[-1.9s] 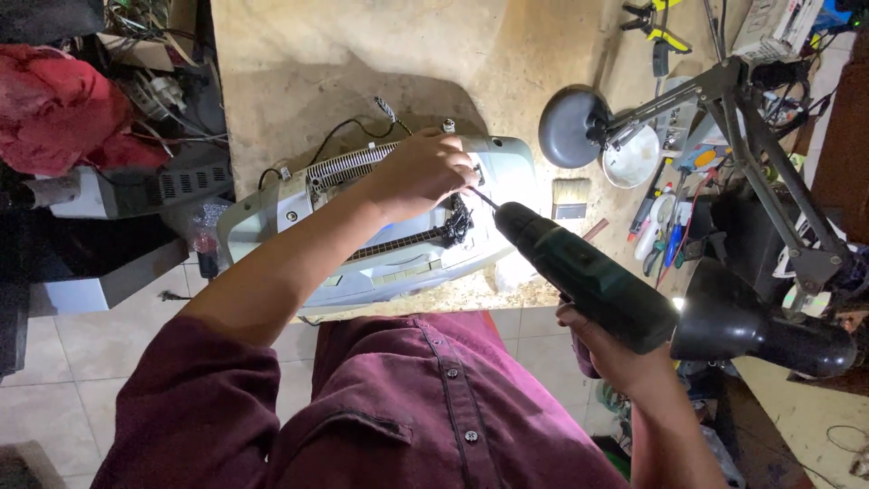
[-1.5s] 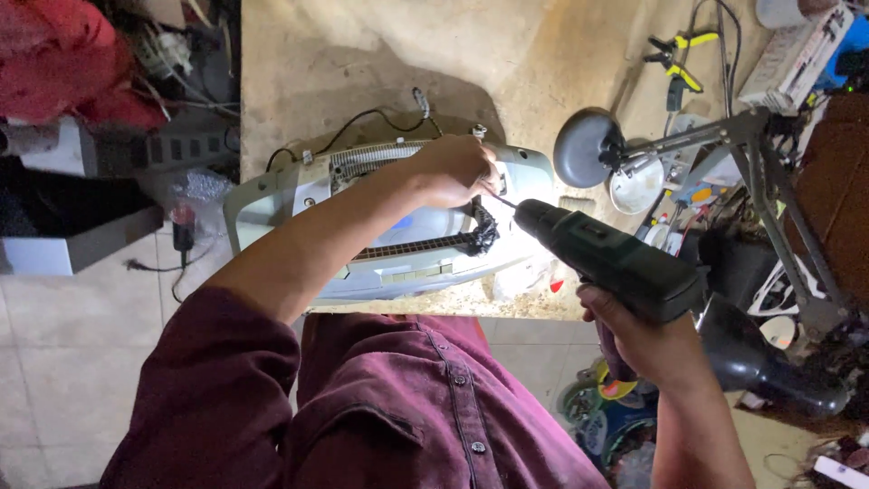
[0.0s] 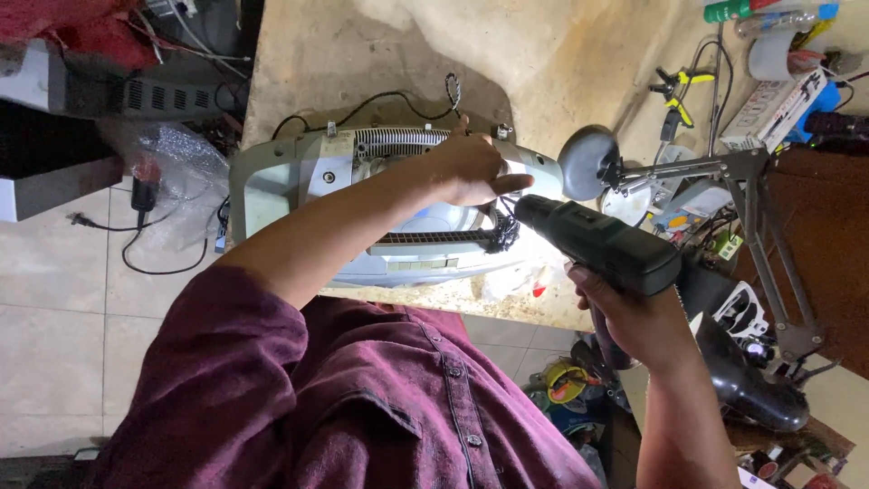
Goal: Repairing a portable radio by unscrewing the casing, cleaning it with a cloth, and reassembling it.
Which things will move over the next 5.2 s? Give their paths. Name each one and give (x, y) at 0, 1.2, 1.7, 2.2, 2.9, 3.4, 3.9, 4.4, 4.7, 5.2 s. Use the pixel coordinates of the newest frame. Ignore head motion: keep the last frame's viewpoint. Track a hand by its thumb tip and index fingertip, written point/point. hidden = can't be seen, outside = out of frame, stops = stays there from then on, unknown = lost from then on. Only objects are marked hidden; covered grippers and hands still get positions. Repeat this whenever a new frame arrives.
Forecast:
dark green cordless drill: (604, 249) (589, 226) (591, 220) (590, 212) (554, 195) (577, 221) (727, 347) (611, 390) (538, 379) (529, 366)
small screw: hidden hidden hidden hidden hidden hidden hidden (439, 270) (380, 244) (380, 233)
left hand: (534, 186)/(485, 199) (374, 115)/(390, 107) (267, 184)/(270, 173) (415, 332)/(415, 328) (549, 255)/(535, 260) (528, 274)/(523, 275) (527, 290)/(515, 289) (431, 278)/(436, 271) (365, 243)/(372, 237) (356, 220)/(372, 221)
right hand: (568, 260)/(565, 289) (559, 250)/(556, 235) (548, 237)/(558, 267) (552, 238)/(563, 242) (532, 234)/(556, 226) (542, 260)/(565, 256) (683, 368)/(698, 327) (582, 421)/(556, 392) (507, 413)/(493, 385) (487, 390)/(480, 379)

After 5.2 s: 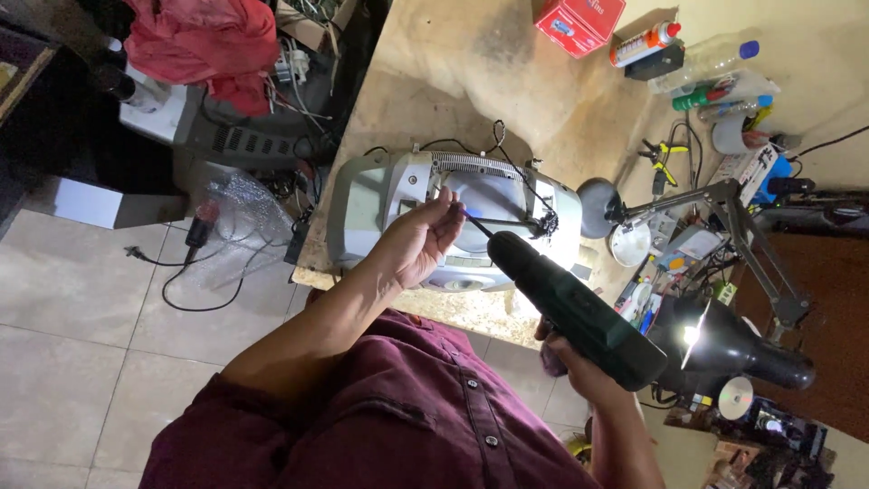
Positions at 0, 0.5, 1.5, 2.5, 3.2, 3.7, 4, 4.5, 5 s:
dark green cordless drill: (581, 315) (587, 297) (617, 255) (616, 275) (591, 246) (539, 218) (521, 206) (506, 201) (507, 192)
small screw: (460, 208) (465, 195) (461, 180) (459, 203) (455, 205) (444, 194) (439, 191) (434, 194) (437, 187)
left hand: (445, 194)/(453, 201) (453, 176)/(463, 180) (464, 191)/(463, 175) (456, 204)/(464, 200) (458, 210)/(464, 203) (448, 200)/(454, 188) (443, 192)/(450, 185) (432, 188)/(440, 186) (439, 189)/(437, 192)
right hand: (547, 337)/(538, 335) (552, 320)/(580, 309) (570, 299)/(585, 297) (569, 312)/(580, 311) (569, 283)/(580, 294) (509, 244)/(527, 260) (488, 232)/(515, 250) (485, 228)/(510, 235) (485, 223)/(510, 231)

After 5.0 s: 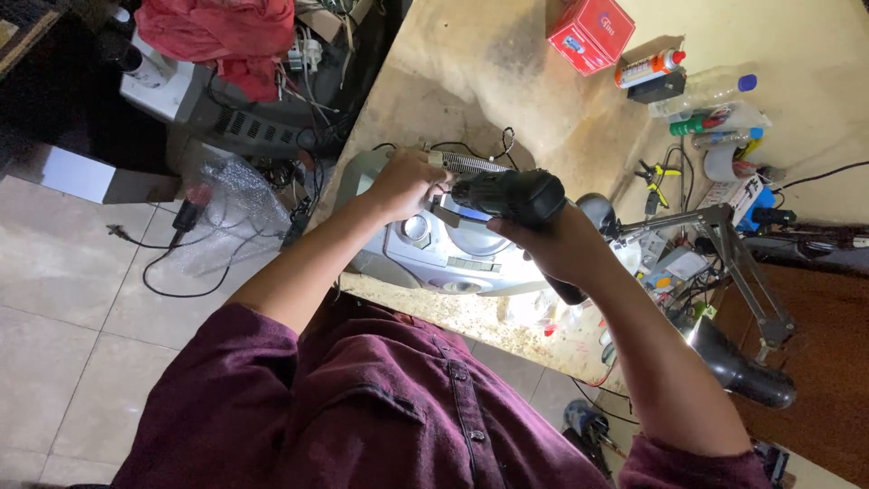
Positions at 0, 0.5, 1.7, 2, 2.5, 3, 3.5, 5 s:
dark green cordless drill: (515, 196) (517, 197) (512, 199) (517, 193) (508, 189) (504, 187) (499, 188) (573, 353)
left hand: (441, 189)/(439, 192) (441, 187)/(441, 186) (518, 179)/(534, 182) (532, 165)/(544, 177) (518, 166)/(534, 176) (513, 164)/(529, 172) (511, 158)/(526, 169) (479, 323)/(481, 313)
right hand: (491, 224)/(514, 234) (491, 222)/(512, 234) (480, 220)/(503, 225) (485, 216)/(501, 217) (478, 214)/(500, 215) (479, 215)/(500, 217) (470, 219)/(502, 230) (558, 358)/(566, 354)

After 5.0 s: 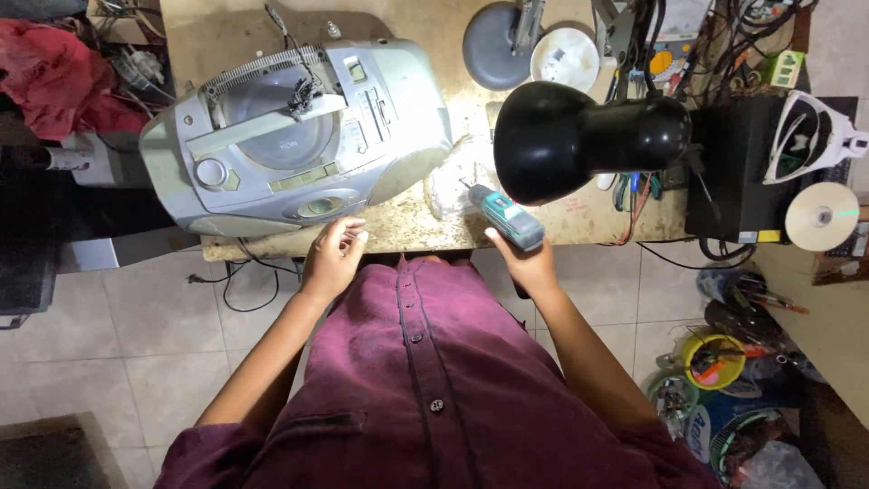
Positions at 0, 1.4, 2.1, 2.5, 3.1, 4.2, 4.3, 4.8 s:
dark green cordless drill: (508, 219) (444, 269) (245, 73) (171, 29) (187, 26) (196, 32) stops
small screw: hidden (293, 186) (178, 65) (223, 64) (265, 72) hidden hidden hidden
left hand: (364, 235)/(363, 223) (284, 186)/(289, 172) (186, 72)/(181, 62) (215, 28)/(240, 86) (261, 51)/(281, 70) (268, 73)/(270, 68) (273, 74)/(276, 67) (282, 76)/(282, 66)
right hand: (482, 233)/(507, 224) (420, 296)/(423, 292) (183, 130)/(292, 127) (152, 72)/(216, 81) (157, 75)/(226, 71) (169, 78)/(236, 78) (166, 78)/(235, 78) (176, 77)/(236, 85)

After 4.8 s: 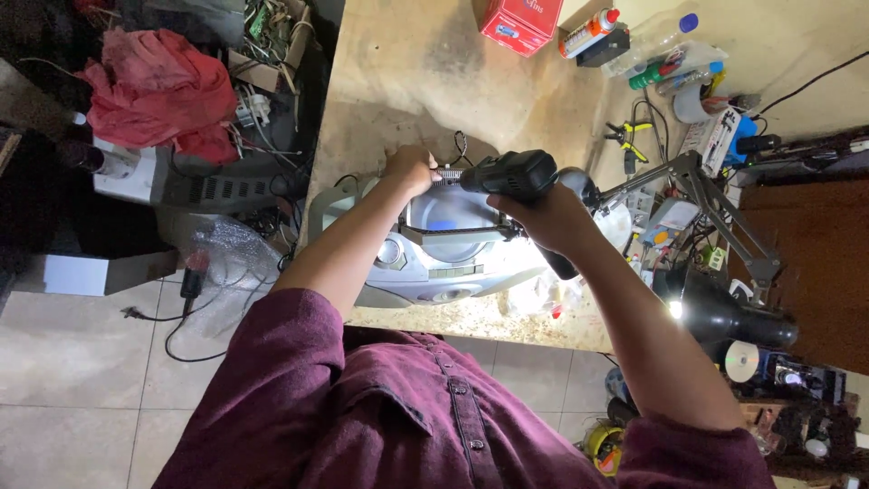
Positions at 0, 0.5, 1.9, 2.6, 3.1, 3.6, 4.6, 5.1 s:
dark green cordless drill: (515, 175) (518, 172) (538, 175) (543, 182) (540, 178) (538, 175) (516, 175) (514, 175)
left hand: (441, 176)/(436, 166) (442, 175)/(437, 166) (459, 179)/(459, 170) (455, 185)/(455, 174) (453, 186)/(455, 178) (453, 184)/(454, 178) (452, 169)/(444, 180) (448, 171)/(443, 181)
right hand: (487, 201)/(510, 212) (487, 197)/(511, 210) (511, 201)/(530, 214) (510, 208)/(527, 218) (515, 202)/(532, 212) (510, 200)/(528, 210) (491, 199)/(510, 200) (490, 201)/(511, 203)

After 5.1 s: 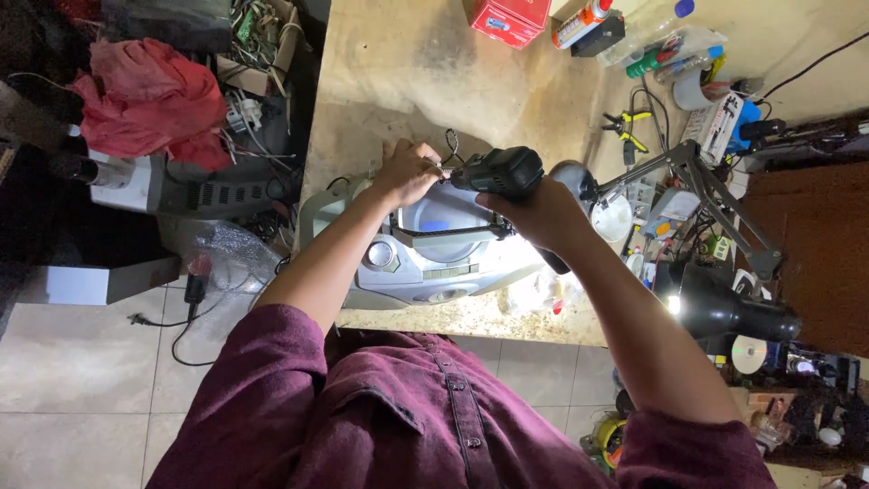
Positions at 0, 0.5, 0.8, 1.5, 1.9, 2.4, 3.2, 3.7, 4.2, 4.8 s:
dark green cordless drill: (502, 173) (505, 171) (504, 169) (503, 169) (505, 167) (498, 162) (493, 165) (641, 349) (588, 330) (595, 347)
left hand: (441, 169)/(436, 180) (440, 169)/(436, 176) (444, 170)/(438, 177) (432, 174)/(437, 163) (432, 176)/(430, 161) (437, 170)/(429, 157) (437, 168)/(433, 156) (425, 167)/(427, 150) (503, 201)/(508, 198) (507, 316)/(508, 305)
right hand: (479, 200)/(501, 201) (477, 197)/(503, 200) (476, 196)/(502, 198) (471, 195)/(495, 196) (479, 195)/(500, 205) (474, 191)/(496, 185) (469, 192)/(494, 191) (611, 360)/(606, 372) (579, 339)/(579, 339) (585, 349)/(584, 349)

